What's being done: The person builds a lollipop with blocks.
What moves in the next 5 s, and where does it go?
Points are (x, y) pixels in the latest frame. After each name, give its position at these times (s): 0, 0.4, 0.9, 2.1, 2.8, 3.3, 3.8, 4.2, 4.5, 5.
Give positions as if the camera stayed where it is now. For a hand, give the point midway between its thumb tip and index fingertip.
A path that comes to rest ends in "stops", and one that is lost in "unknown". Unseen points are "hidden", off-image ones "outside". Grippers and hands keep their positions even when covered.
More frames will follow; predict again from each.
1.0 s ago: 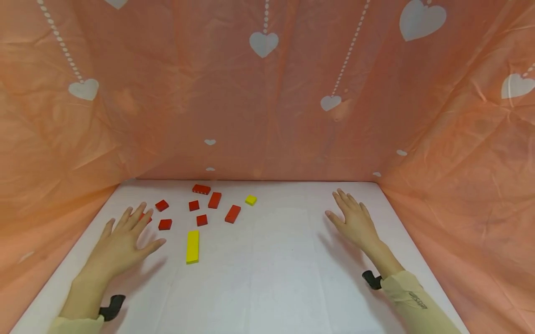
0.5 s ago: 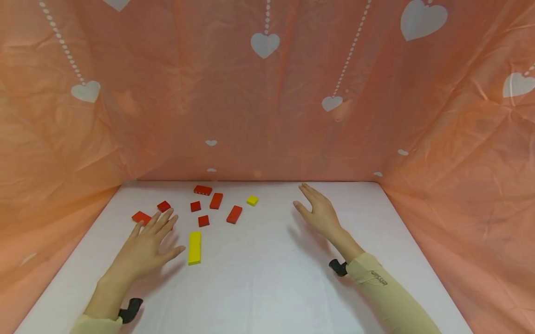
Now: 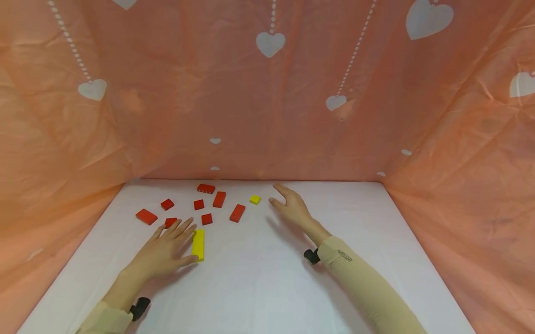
long yellow block: (199, 245) (199, 245) hidden (209, 240) (261, 244) (277, 253) stops
small yellow square block: (255, 199) (255, 199) (255, 200) (259, 200) (280, 209) (283, 224) (280, 227) (278, 227) stops
right hand: (269, 192) (256, 196) (251, 201) (255, 201) (277, 210) (280, 224) (278, 227) (277, 227) (275, 229) (275, 231)

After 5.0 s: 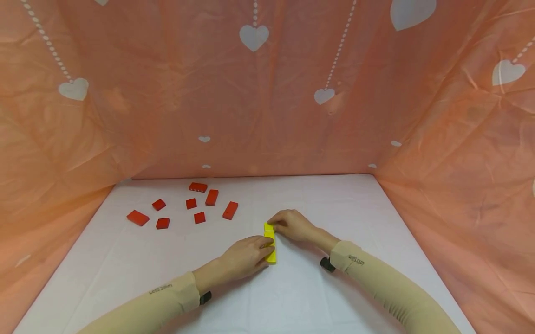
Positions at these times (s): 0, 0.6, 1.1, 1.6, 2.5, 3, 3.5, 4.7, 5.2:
red rectangular block: (231, 211) (231, 211) (231, 211) (231, 211) (231, 211) (231, 210) (230, 210) (257, 207) (267, 214)
left hand: (268, 258) (269, 258) (269, 258) (269, 258) (236, 214) (227, 212) (227, 214) (251, 210) (261, 217)
right hand: (268, 226) (268, 227) (267, 227) (267, 227) (270, 233) (267, 242) stops

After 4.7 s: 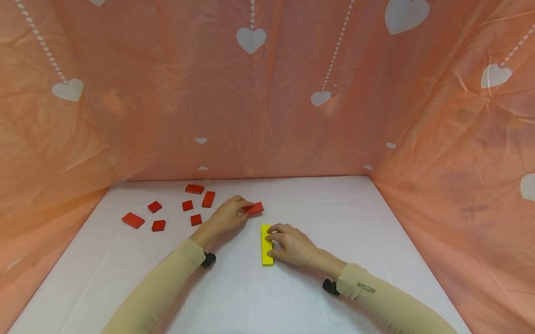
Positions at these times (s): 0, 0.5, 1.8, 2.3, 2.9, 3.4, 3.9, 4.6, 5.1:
red rectangular block: (253, 209) (263, 216) (265, 221) stops
small red square block: (196, 220) (196, 220) (196, 220) (196, 220) (196, 220) (196, 220) (196, 220) (196, 219) (205, 213)
left hand: (248, 212) (258, 218) (261, 224) (261, 224) (256, 219) (224, 211) (195, 217) (191, 221) (199, 215)

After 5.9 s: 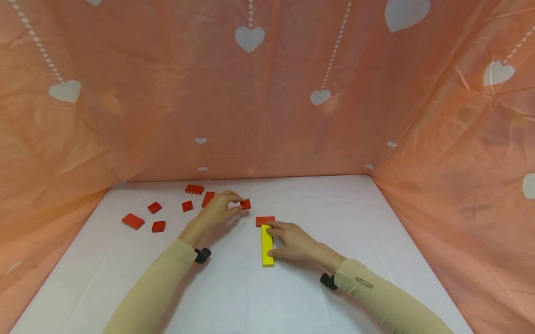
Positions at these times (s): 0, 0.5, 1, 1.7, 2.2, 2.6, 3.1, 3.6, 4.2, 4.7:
small red square block: (245, 204) (258, 209) stops
left hand: (240, 206) (253, 210) (255, 214) (257, 213) (258, 214) (253, 207) (217, 194) (184, 199) (184, 206) (183, 205)

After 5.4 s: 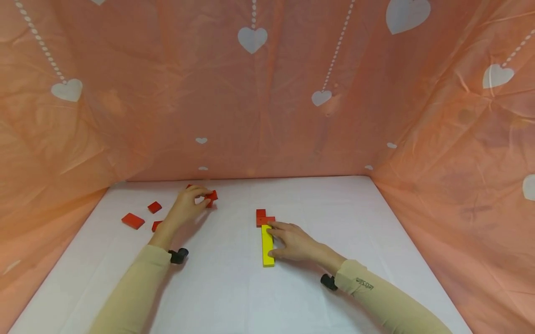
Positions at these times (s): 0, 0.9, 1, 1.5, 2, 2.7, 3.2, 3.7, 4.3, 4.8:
small red square block: (211, 196) (257, 199) (261, 200) (271, 208) (270, 212) stops
left hand: (207, 197) (253, 201) (257, 202) (268, 210) (268, 213) (270, 212) (269, 213) (265, 207) (223, 194) (208, 201)

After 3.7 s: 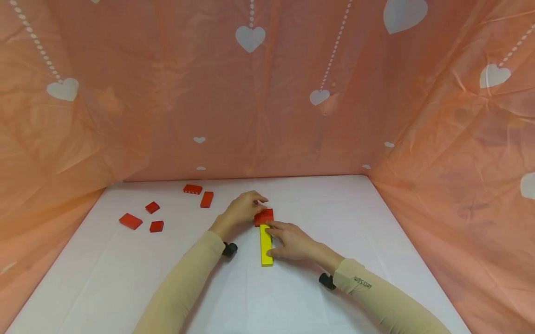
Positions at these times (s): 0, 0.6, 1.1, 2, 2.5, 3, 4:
red rectangular block: (206, 199) (206, 199) (206, 199) (219, 204) (239, 208) (247, 210) (250, 210)
left hand: (263, 206) (221, 194) (207, 200) (219, 204) (239, 209) (248, 213) (251, 213)

